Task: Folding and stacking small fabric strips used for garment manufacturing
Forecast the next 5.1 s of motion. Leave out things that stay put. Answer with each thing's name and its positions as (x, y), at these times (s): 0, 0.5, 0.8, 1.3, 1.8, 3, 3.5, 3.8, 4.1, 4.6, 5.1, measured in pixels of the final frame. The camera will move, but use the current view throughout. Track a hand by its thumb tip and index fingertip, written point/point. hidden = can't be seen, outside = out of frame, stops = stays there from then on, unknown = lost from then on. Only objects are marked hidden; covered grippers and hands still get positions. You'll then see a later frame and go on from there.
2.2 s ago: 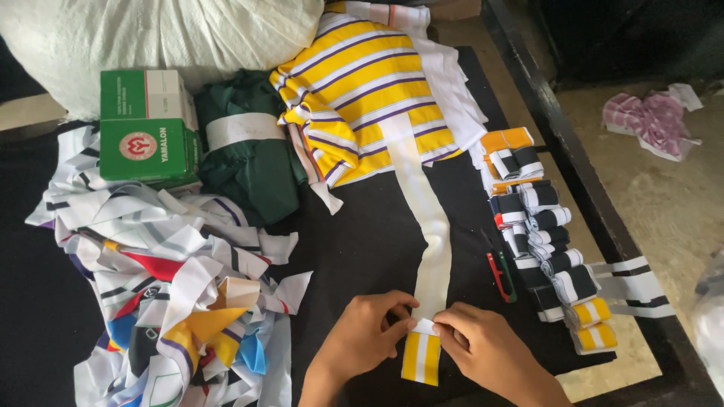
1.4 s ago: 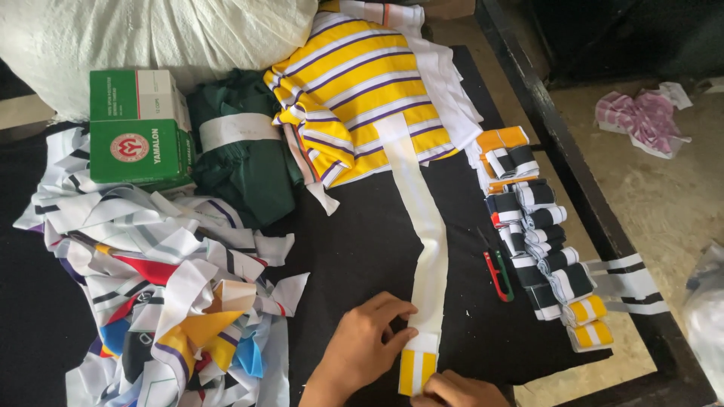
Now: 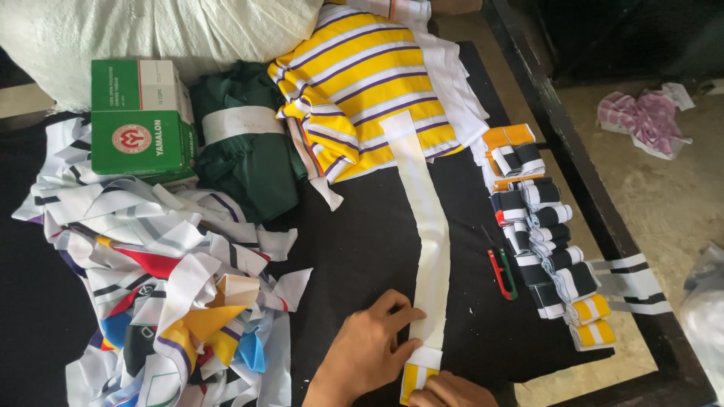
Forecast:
yellow and white striped fabric strip: (433, 277) (424, 277) (422, 281) (422, 268) (422, 265) (423, 268) (423, 249) (421, 237) stops
left hand: (420, 341)/(421, 318) (420, 328)/(417, 330) (417, 322)/(418, 320) (410, 318)/(415, 316) (411, 318)/(416, 314) (410, 329)/(416, 318) (397, 308)/(408, 302) (398, 303)/(407, 290) (401, 307)/(407, 291) stops
right hand: (401, 403)/outside outside outside (423, 353)/(419, 346) (427, 342)/(418, 324) (416, 377)/(418, 374) (430, 325)/(430, 323) (429, 289)/(428, 287) (429, 281)/(427, 275) (445, 325)/(438, 305) (429, 331)/(426, 324)

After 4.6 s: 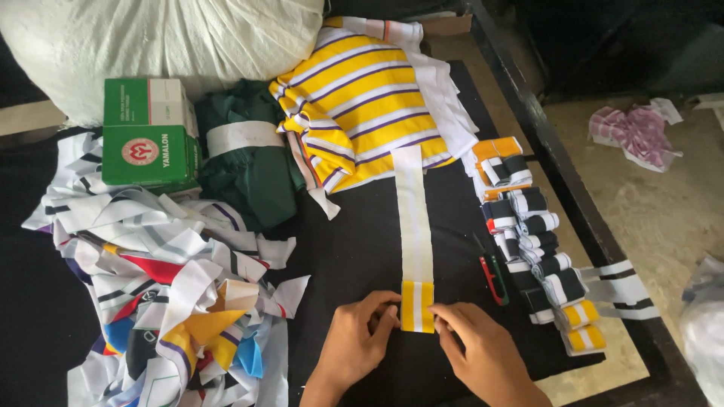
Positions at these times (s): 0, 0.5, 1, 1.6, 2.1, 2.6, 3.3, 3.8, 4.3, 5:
yellow and white striped fabric strip: (416, 246) (417, 245) (417, 262) (416, 249) (415, 249) (415, 252) (416, 249) (415, 252) (415, 261) (415, 261)
left hand: (393, 309)/(402, 299) (391, 306)/(400, 300) (386, 317)/(404, 313) (384, 311)/(396, 306) (397, 313)/(396, 309) (397, 314)/(395, 314) (390, 296)/(399, 272) (384, 298)/(394, 274) (378, 310)/(401, 297) (393, 304)/(394, 299)
right hand: (439, 329)/(432, 310) (423, 335)/(420, 328) (427, 342)/(429, 344) (425, 278)/(424, 277) (435, 294)/(432, 285) (442, 285)/(432, 270) (421, 324)/(417, 315) (419, 325)/(416, 321) (431, 312)/(429, 311) (421, 266)/(418, 261)

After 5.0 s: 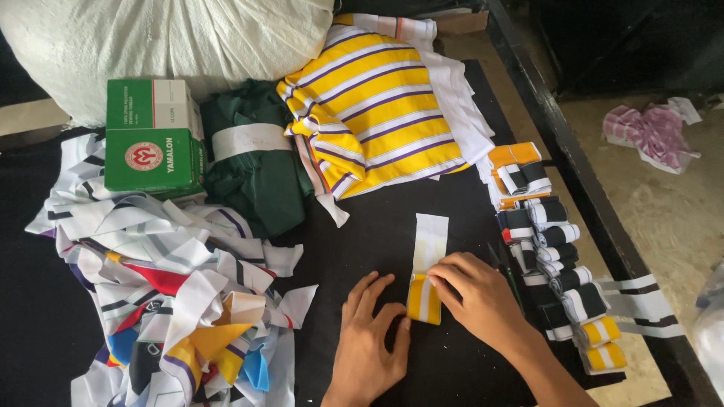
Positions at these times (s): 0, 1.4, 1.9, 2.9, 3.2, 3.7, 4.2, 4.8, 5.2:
left hand: (404, 320)/(405, 314) (414, 314)/(408, 281) (397, 308)/(402, 285) (403, 314)/(409, 294) (404, 314)/(409, 289) stops
right hand: (433, 280)/(430, 274) (453, 284)/(444, 275) (422, 323)/(424, 314) (441, 290)/(435, 281) (438, 265)/(432, 253) (439, 260)/(430, 246) (440, 265)/(434, 253) (430, 288)/(427, 281) (433, 290)/(433, 290)

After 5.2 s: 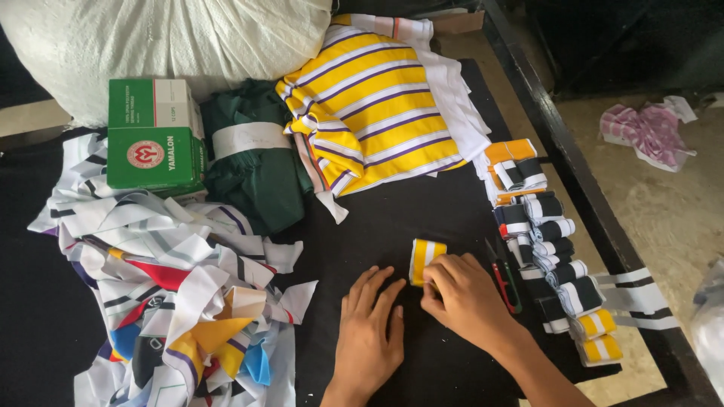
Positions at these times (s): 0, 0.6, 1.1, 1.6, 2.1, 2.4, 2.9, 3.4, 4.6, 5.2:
yellow and white striped fabric strip: (427, 260) (424, 293) (425, 288) (425, 288) (421, 294) (413, 297) (416, 301) (415, 297) (432, 340) (464, 352)
left hand: (398, 307)/(403, 281) (404, 308)/(404, 287) (414, 314)/(412, 300) (422, 322)/(416, 306) (418, 331)/(418, 310) (407, 320)/(409, 307) (404, 317)/(407, 306) (408, 320)/(409, 307) (429, 341)/(423, 330) (454, 349)/(446, 341)
right hand: (430, 284)/(430, 284) (436, 273)/(429, 260) (431, 280)/(427, 256) (432, 281)/(426, 256) (425, 303)/(421, 292) (419, 310)/(409, 308) (423, 302)/(424, 292) (416, 304)/(421, 297) (444, 349)/(449, 349) (479, 381)/(481, 375)

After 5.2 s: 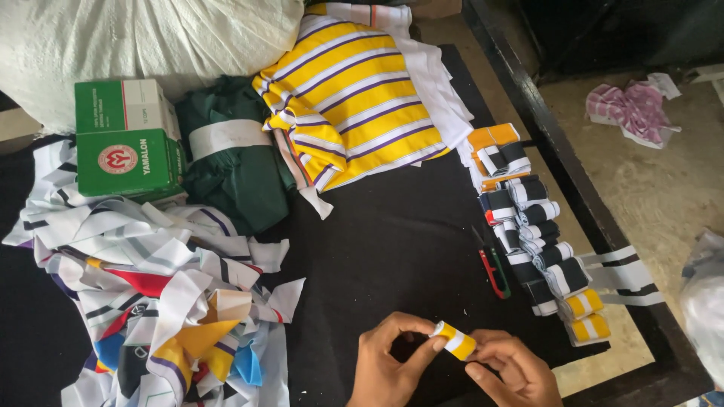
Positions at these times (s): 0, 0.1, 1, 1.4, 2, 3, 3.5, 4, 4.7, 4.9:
yellow and white striped fabric strip: (455, 340) (458, 341) (558, 331) (560, 338) stops
bunch of mixed loose fabric strips: (159, 298) (159, 298) (159, 298) (159, 298) (159, 298) (148, 320) (149, 313) (154, 310) (146, 306) (152, 305)
left hand: (444, 338)/(436, 330) (450, 342)/(441, 332) (423, 321)/(423, 306) (422, 321)/(422, 307) (398, 314)/(408, 303) (215, 368)/(212, 365) (212, 348)/(199, 344) (203, 338)/(219, 302) (187, 352)/(174, 361) (188, 310)/(162, 281)
right hand: (471, 368)/(473, 361) (471, 363)/(482, 363) (563, 351)/(562, 337) (560, 362)/(566, 353) (452, 309)/(446, 296) (394, 289)/(378, 290) stops

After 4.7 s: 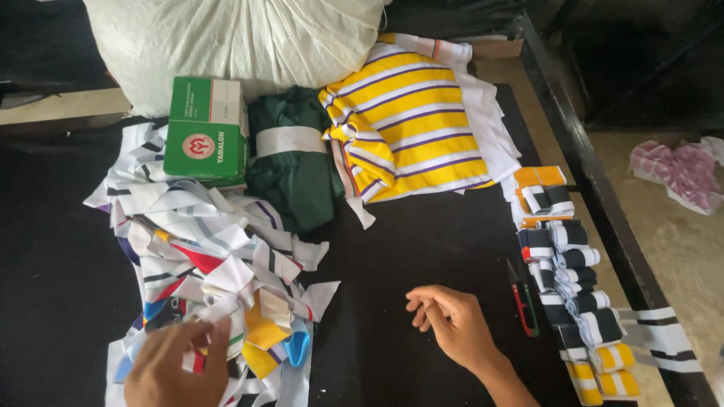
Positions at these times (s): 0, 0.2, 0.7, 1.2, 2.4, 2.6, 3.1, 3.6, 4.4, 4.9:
bunch of mixed loose fabric strips: (204, 277) (206, 278) (204, 290) (203, 292) (197, 288) (201, 283) (201, 283) (201, 283) (197, 281) (198, 275)
lemon-yellow fabric scrap: hidden hidden (262, 283) hidden (178, 290) (180, 285) (168, 300) (161, 299) (116, 341) (116, 341)
left hand: (231, 326)/(217, 333) (234, 288)/(216, 259) (179, 309)/(188, 328) (275, 297)/(250, 269) (139, 358)/(96, 330) (147, 328)/(138, 308) (159, 317)/(155, 305) (133, 308)/(119, 297) (154, 323)/(172, 304) (277, 269)/(280, 246)

